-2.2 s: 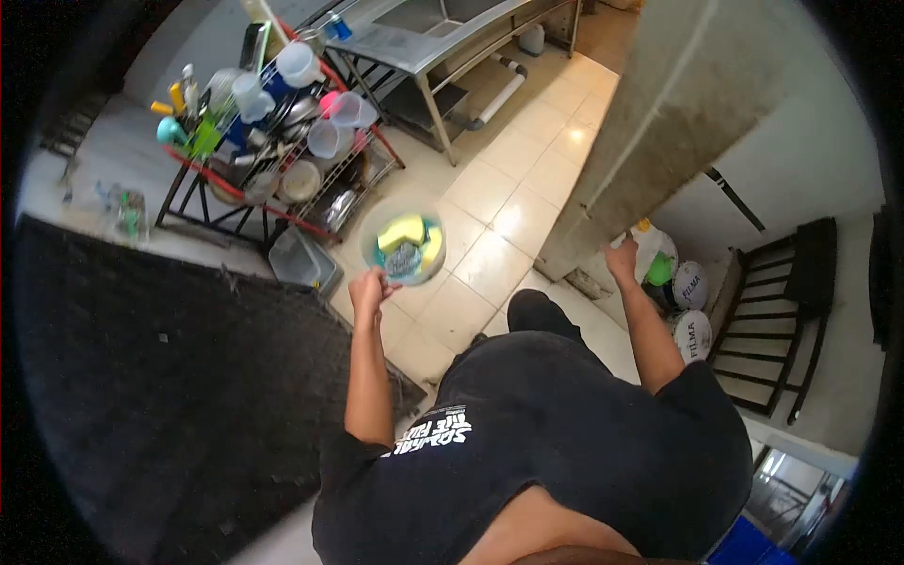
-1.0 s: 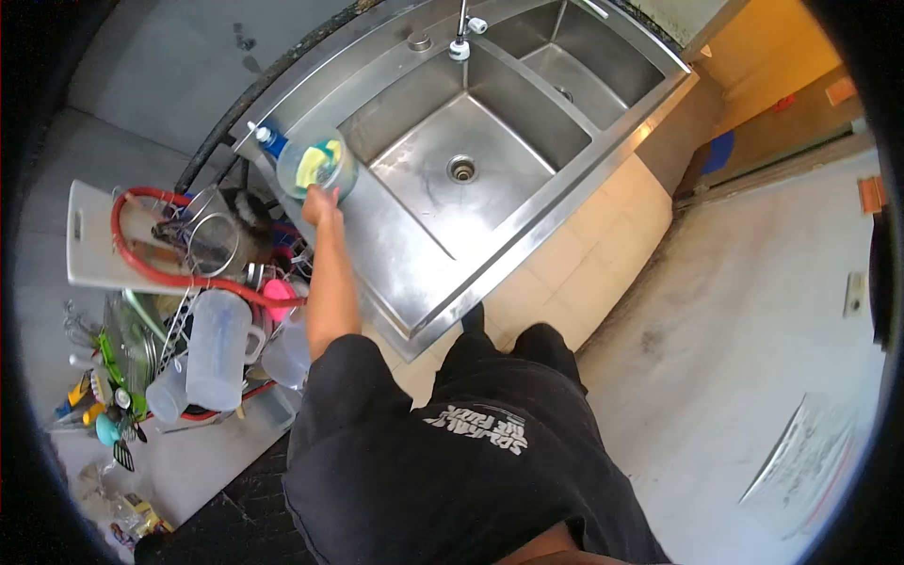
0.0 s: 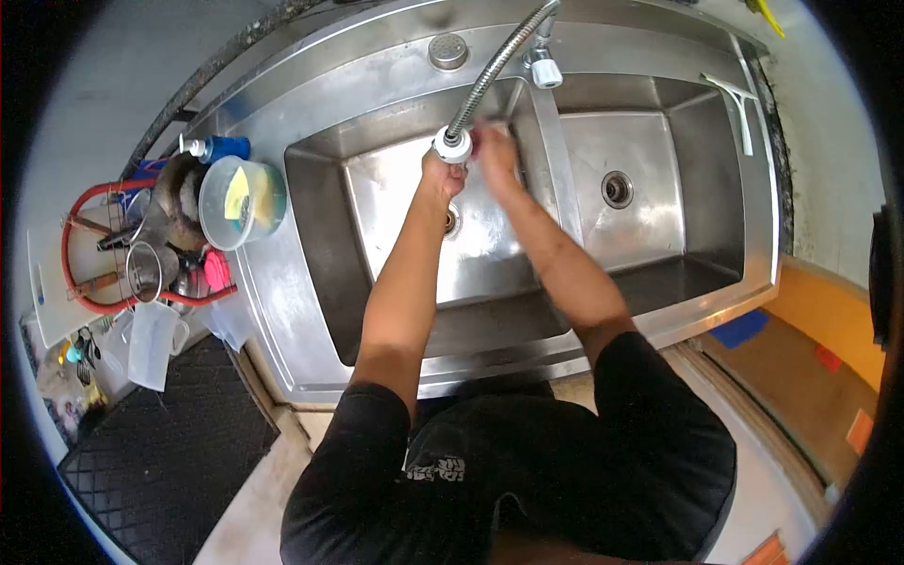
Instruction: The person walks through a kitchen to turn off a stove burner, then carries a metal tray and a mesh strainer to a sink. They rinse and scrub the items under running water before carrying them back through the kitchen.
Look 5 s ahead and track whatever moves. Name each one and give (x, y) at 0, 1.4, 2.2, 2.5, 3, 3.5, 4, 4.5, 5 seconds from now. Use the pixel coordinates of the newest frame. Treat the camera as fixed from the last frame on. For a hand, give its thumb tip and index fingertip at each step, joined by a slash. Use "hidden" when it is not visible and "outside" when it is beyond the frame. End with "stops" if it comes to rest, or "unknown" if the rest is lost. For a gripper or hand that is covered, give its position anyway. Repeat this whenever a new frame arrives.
left hand: (445, 133)/(458, 135) (471, 145)/(463, 143) (437, 138)/(453, 147) (435, 154)/(455, 148) (458, 126)/(463, 122) (457, 194)/(450, 177) (262, 431)/(276, 428) (296, 520)/(298, 517) (299, 538)/(301, 537)
right hand: (477, 124)/(471, 129) (455, 144)/(446, 149) (442, 137)/(437, 146) (433, 154)/(426, 159) (537, 77)/(543, 83) (490, 130)/(460, 143) (311, 272)/(316, 278) (248, 395)/(253, 394) (228, 489)/(228, 485)

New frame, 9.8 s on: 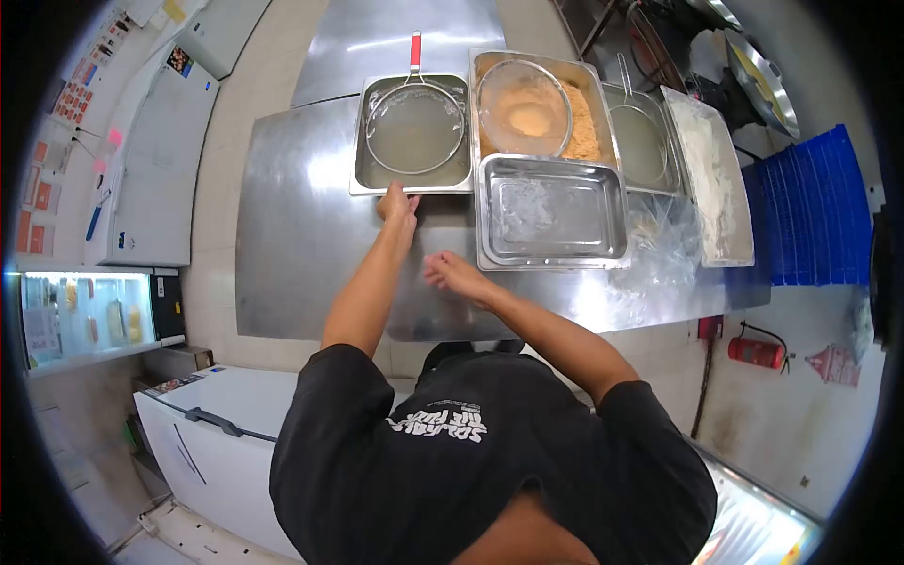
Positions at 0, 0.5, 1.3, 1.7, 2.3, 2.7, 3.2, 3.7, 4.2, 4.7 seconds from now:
deep rectangular metal tray: (414, 134) (412, 177) (417, 203) (402, 214) (361, 260) (373, 283) (548, 276) (714, 317) (763, 368) (769, 406)
mesh strainer with red handle: (415, 127) (406, 171) (407, 193) (396, 204) (348, 254) (367, 290) (606, 312) (746, 340) (788, 374) (785, 411)
left hand: (401, 184)/(401, 189) (403, 237)/(406, 238) (397, 120)/(385, 130) (374, 139)/(366, 146) (298, 197)/(297, 207) (292, 224)/(296, 237) (548, 236)/(533, 236) (756, 289)/(747, 288) (799, 335)/(795, 337) (800, 385)/(796, 385)
right hand: (430, 259)/(430, 263) (431, 235)/(426, 246) (429, 261)/(431, 261) (427, 269)/(429, 266) (412, 298)/(412, 289) (459, 329)/(459, 318) (689, 351)/(680, 353) (766, 382)/(761, 385) (782, 414)/(777, 416) (771, 446)/(768, 444)

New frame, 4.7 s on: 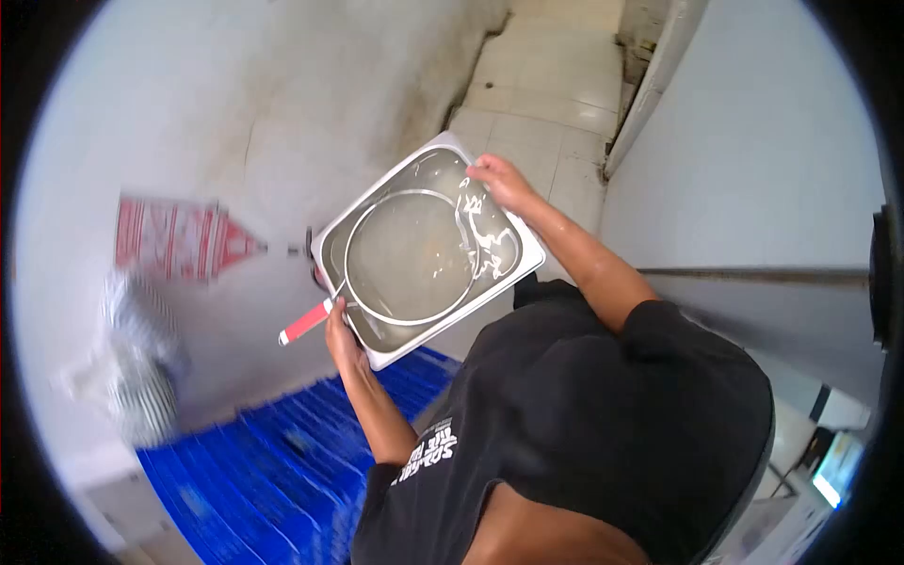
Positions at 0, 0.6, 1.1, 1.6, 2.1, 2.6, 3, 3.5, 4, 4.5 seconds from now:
deep rectangular metal tray: (428, 250) (433, 20) outside outside outside outside outside outside outside outside
mesh strainer with red handle: (410, 257) (425, 31) outside outside outside outside outside outside outside outside
left hand: (339, 295)/(345, 289) (363, 41)/(370, 46) outside outside outside outside outside outside outside outside
right hand: (468, 166)/(478, 176) (490, 2)/(493, 10) outside outside outside outside outside outside outside outside

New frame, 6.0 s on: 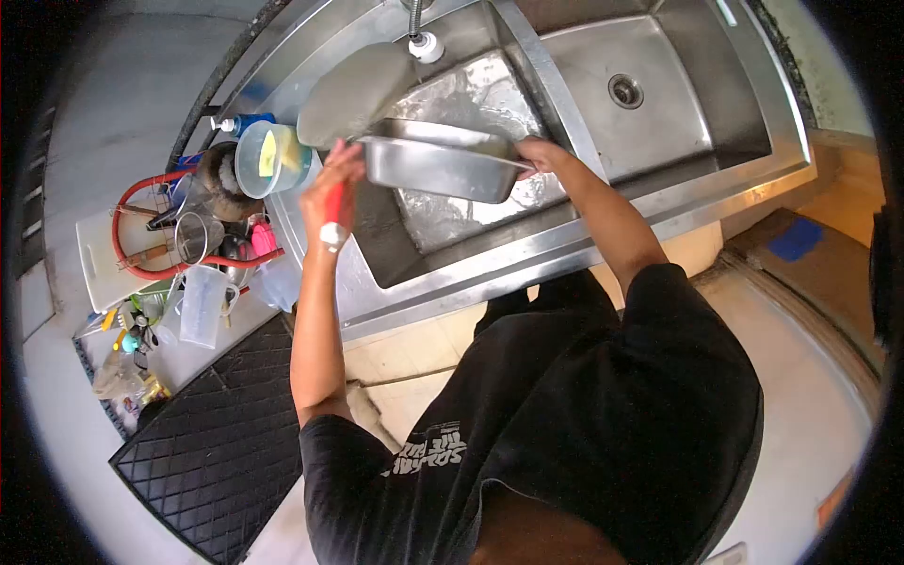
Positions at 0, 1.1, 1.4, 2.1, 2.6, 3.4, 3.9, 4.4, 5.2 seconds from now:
deep rectangular metal tray: (441, 161) (647, 76) (627, 81) (613, 82) stops
mesh strainer with red handle: (356, 93) (443, 122) (448, 120) (464, 117) (451, 128) (410, 125) (410, 134) (400, 148) (403, 105)
flexible faucet with white spray head: (425, 47) (425, 47) (425, 47) (425, 47) (425, 47) (410, 58) (397, 55) (377, 52) (406, 73)
left hand: (359, 176)/(361, 165) (398, 167)/(404, 163) (419, 179)/(416, 161) (432, 179)/(432, 190) (397, 209)/(394, 197) (373, 224)/(366, 215) (375, 231)/(367, 227) (379, 226)/(392, 238) (425, 138)/(429, 134)
right hand: (507, 152)/(502, 157) (693, 119)/(691, 119) (648, 126)/(647, 126) outside/(514, 4) outside (396, 48)/(406, 31) (386, 49)/(401, 30) (371, 44)/(385, 26) (393, 60)/(411, 46)

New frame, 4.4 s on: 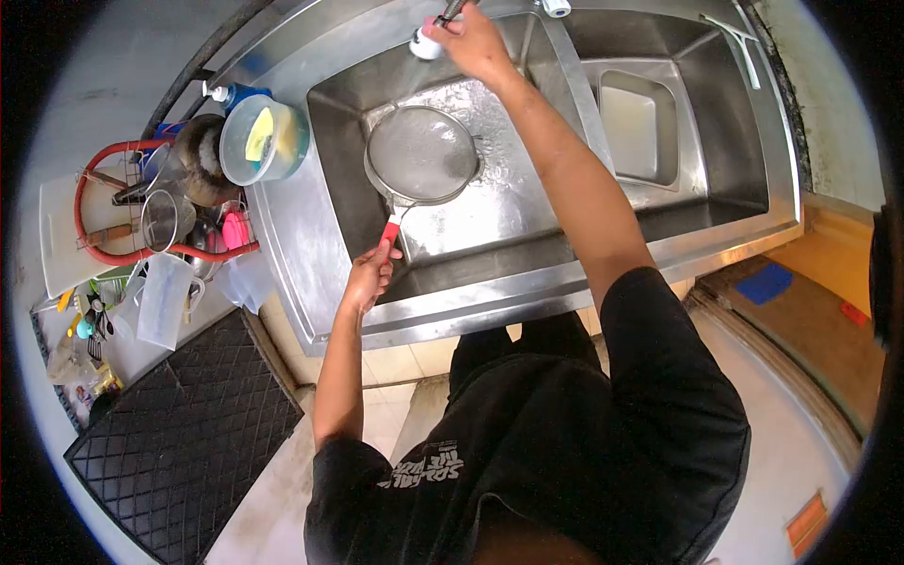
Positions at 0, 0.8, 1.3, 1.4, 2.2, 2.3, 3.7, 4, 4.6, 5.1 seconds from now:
mesh strainer with red handle: (421, 155) (430, 108) (438, 115) (437, 117) (439, 112) (441, 113) (437, 134) (456, 150) (456, 148) (459, 129)
flexible faucet with white spray head: (427, 42) (457, 74) (439, 56) (438, 58) (444, 53) (448, 45) (452, 61) (433, 56) (438, 53) (458, 43)
left hand: (386, 240)/(397, 256) (448, 149)/(452, 145) (455, 153)/(458, 159) (449, 163)/(451, 170) (438, 176)/(434, 188) (434, 181)/(430, 194) (388, 219)/(382, 212) (381, 209)/(379, 206) (373, 199)/(374, 196) (374, 160)/(372, 160)
right hand: (427, 31)/(446, 15) (453, 56)/(474, 45) (433, 46)/(456, 29) (431, 46)/(453, 28) (434, 43)/(457, 23) (436, 41)/(459, 22) (455, 45)/(474, 40) (435, 36)/(455, 24) (432, 38)/(450, 24) (459, 93)/(457, 80)

